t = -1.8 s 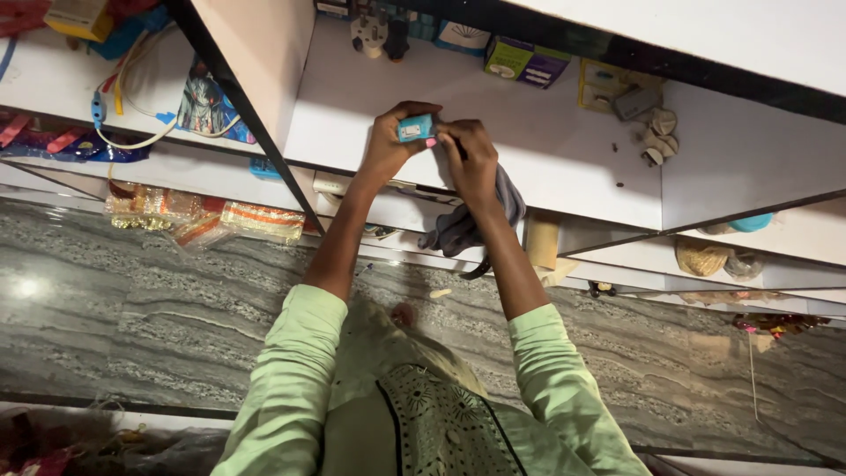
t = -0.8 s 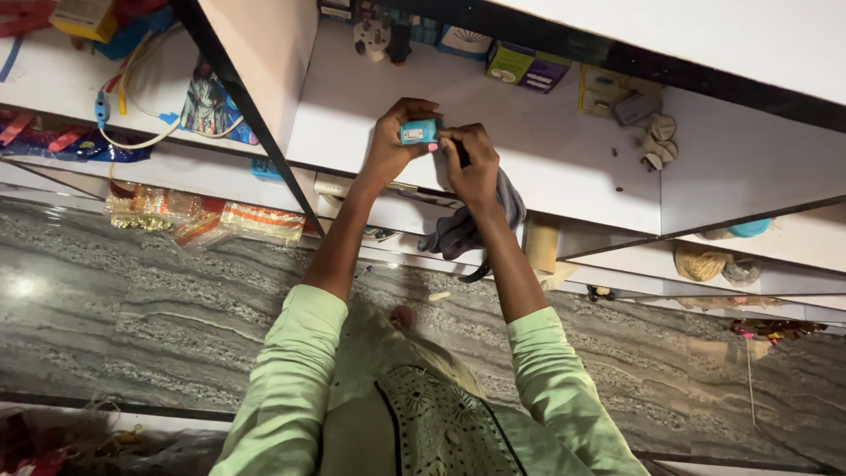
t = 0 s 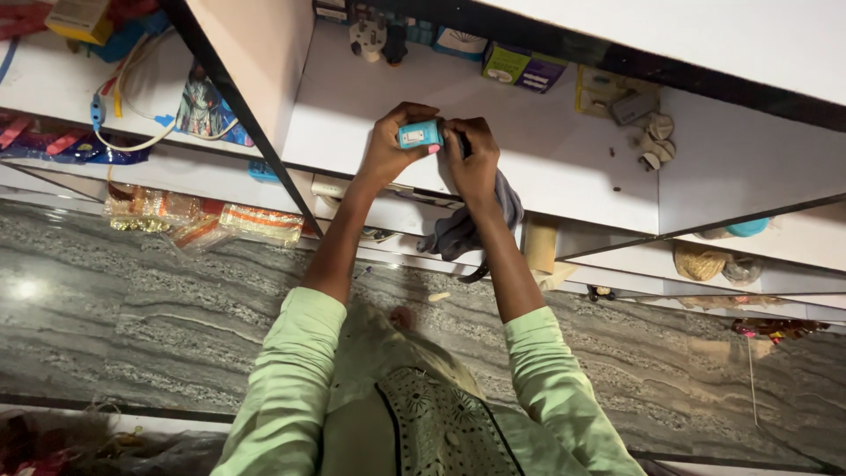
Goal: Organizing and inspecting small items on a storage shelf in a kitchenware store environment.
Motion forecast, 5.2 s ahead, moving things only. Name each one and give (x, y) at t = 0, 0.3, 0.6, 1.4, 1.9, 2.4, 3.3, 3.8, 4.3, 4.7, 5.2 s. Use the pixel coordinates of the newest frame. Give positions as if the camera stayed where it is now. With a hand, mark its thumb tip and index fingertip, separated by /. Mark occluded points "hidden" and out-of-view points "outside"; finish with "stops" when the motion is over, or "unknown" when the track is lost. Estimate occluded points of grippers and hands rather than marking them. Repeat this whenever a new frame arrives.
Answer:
left hand: (439, 149)/(437, 114) (439, 148)/(436, 106) (435, 146)/(436, 99) (433, 142)/(438, 112) (431, 140)/(433, 105) (426, 143)/(431, 107) (429, 144)/(432, 110) (428, 146)/(431, 111) (424, 141)/(433, 111) (428, 141)/(436, 107) (432, 144)/(437, 111)
right hand: (447, 131)/(449, 124) (441, 135)/(444, 125) (424, 151)/(423, 138) (442, 135)/(444, 124) (441, 138)/(441, 129) (442, 136)/(445, 124) (436, 138)/(439, 127) (438, 137)/(441, 127) (442, 135)/(445, 124) (441, 136)/(444, 125) (437, 142)/(442, 132)

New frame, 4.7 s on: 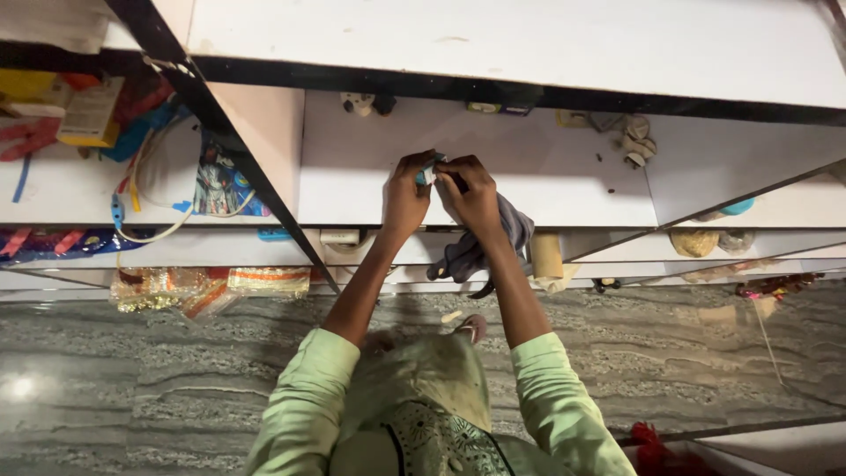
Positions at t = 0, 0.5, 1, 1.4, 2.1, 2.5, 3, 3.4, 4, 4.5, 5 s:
right hand: (440, 176)/(442, 166) (437, 181)/(440, 171) (441, 177)/(444, 168) (448, 174)/(449, 165) (448, 177)/(451, 168) (438, 187)/(441, 175) (450, 179)/(453, 168) (440, 187)/(442, 177) (453, 178)/(456, 168) stops

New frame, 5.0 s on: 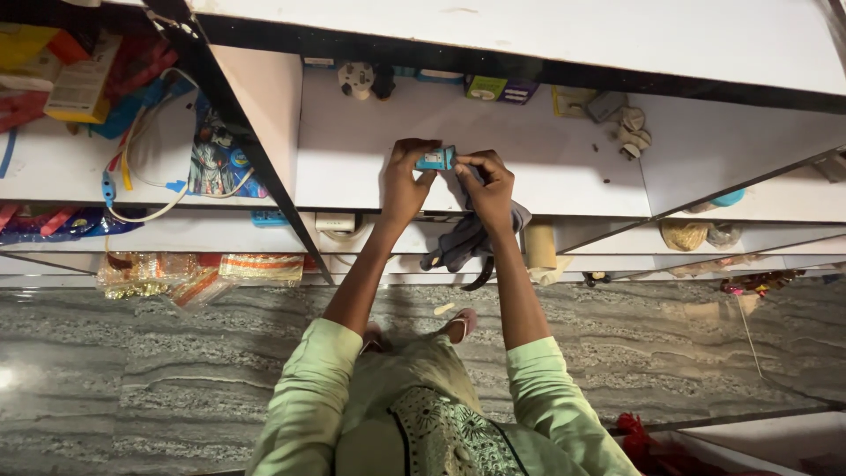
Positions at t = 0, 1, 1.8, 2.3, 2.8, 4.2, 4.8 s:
right hand: (459, 166)/(462, 157) (464, 165)/(465, 158) (449, 167)/(451, 156) (450, 154)/(447, 145) (445, 156)/(446, 144) (442, 167)/(441, 159) (447, 161)/(446, 151)

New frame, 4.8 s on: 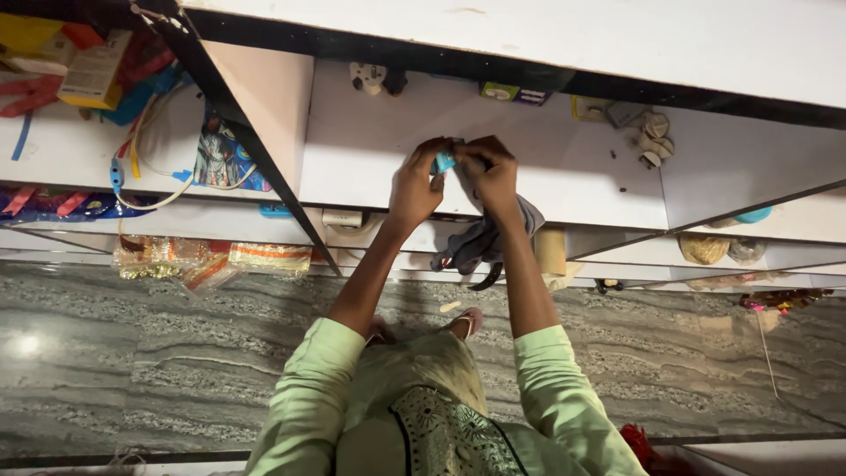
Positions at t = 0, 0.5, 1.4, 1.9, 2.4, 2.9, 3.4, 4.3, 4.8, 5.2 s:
small blue box: (444, 160) (443, 157) (441, 158) (433, 155) (446, 170) (447, 172) (444, 171) (435, 162) (424, 145) (443, 165)
left hand: (441, 175)/(444, 140) (455, 165)/(446, 140) (449, 166)/(437, 143) (445, 158)/(423, 141) (455, 190)/(443, 141) (454, 196)/(447, 146) (451, 196)/(447, 148) (452, 183)/(431, 123) (421, 174)/(421, 120) (426, 182)/(440, 153)
right hand: (454, 161)/(453, 151) (470, 158)/(468, 144) (457, 165)/(458, 155) (463, 159)/(463, 151) (460, 164)/(460, 155) (461, 167)/(459, 160) (453, 178)/(451, 168) (448, 183)/(445, 175) (459, 168)/(459, 162) (461, 170)/(461, 163)

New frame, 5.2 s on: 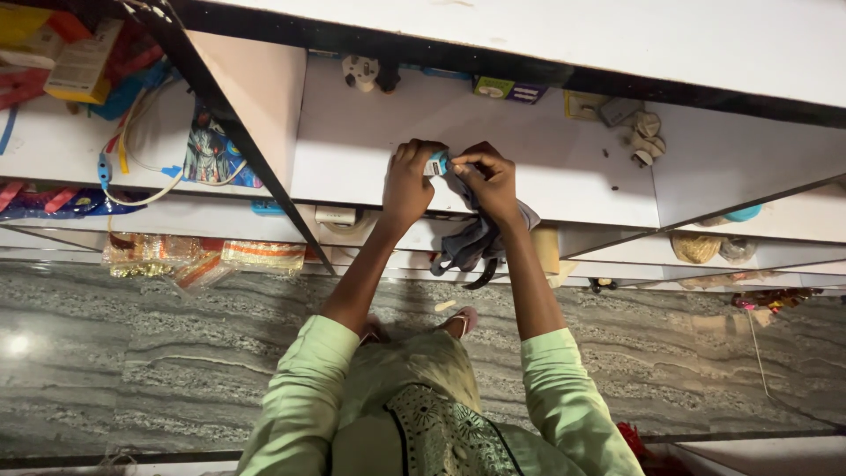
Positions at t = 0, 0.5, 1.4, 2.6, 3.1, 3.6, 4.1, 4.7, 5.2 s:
small blue box: (438, 163) (441, 165) (435, 148) (430, 153) (431, 151) (443, 160) (449, 168) stops
left hand: (421, 179)/(435, 150) (426, 179)/(442, 151) (443, 163)/(429, 126) (429, 144)/(420, 143) (429, 144)/(417, 142) (441, 139)/(448, 132) (447, 145)/(462, 148) stops

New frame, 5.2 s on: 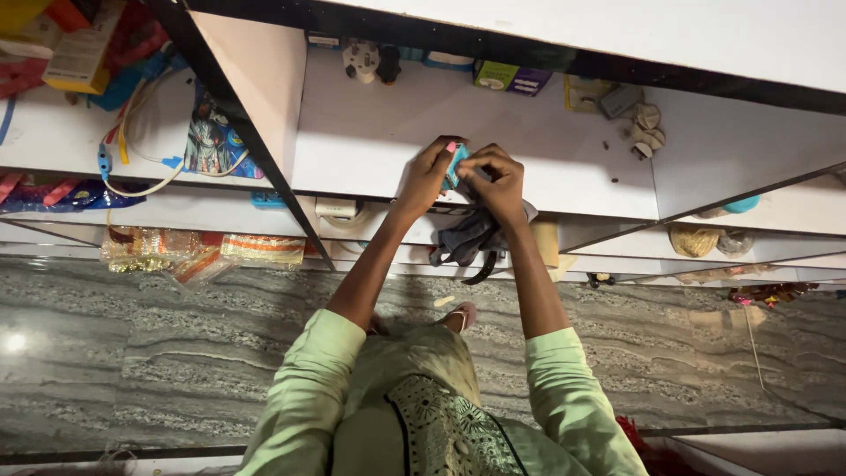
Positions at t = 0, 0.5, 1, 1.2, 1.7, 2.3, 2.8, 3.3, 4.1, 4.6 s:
left hand: (453, 144)/(463, 141) (461, 158)/(456, 145) (445, 170)/(449, 139) (448, 170)/(453, 140) (448, 168)/(452, 138) (456, 164)/(443, 140) (452, 171)/(445, 147) (458, 171)/(448, 149) stops
right hand: (456, 174)/(459, 163) (475, 151)/(476, 144) (462, 159)/(466, 152) (456, 168)/(460, 158) (456, 167)/(461, 157) (464, 152)/(469, 143) (448, 170)/(449, 158) (463, 157)/(468, 144) (460, 166)/(463, 156) (462, 166)/(464, 155)

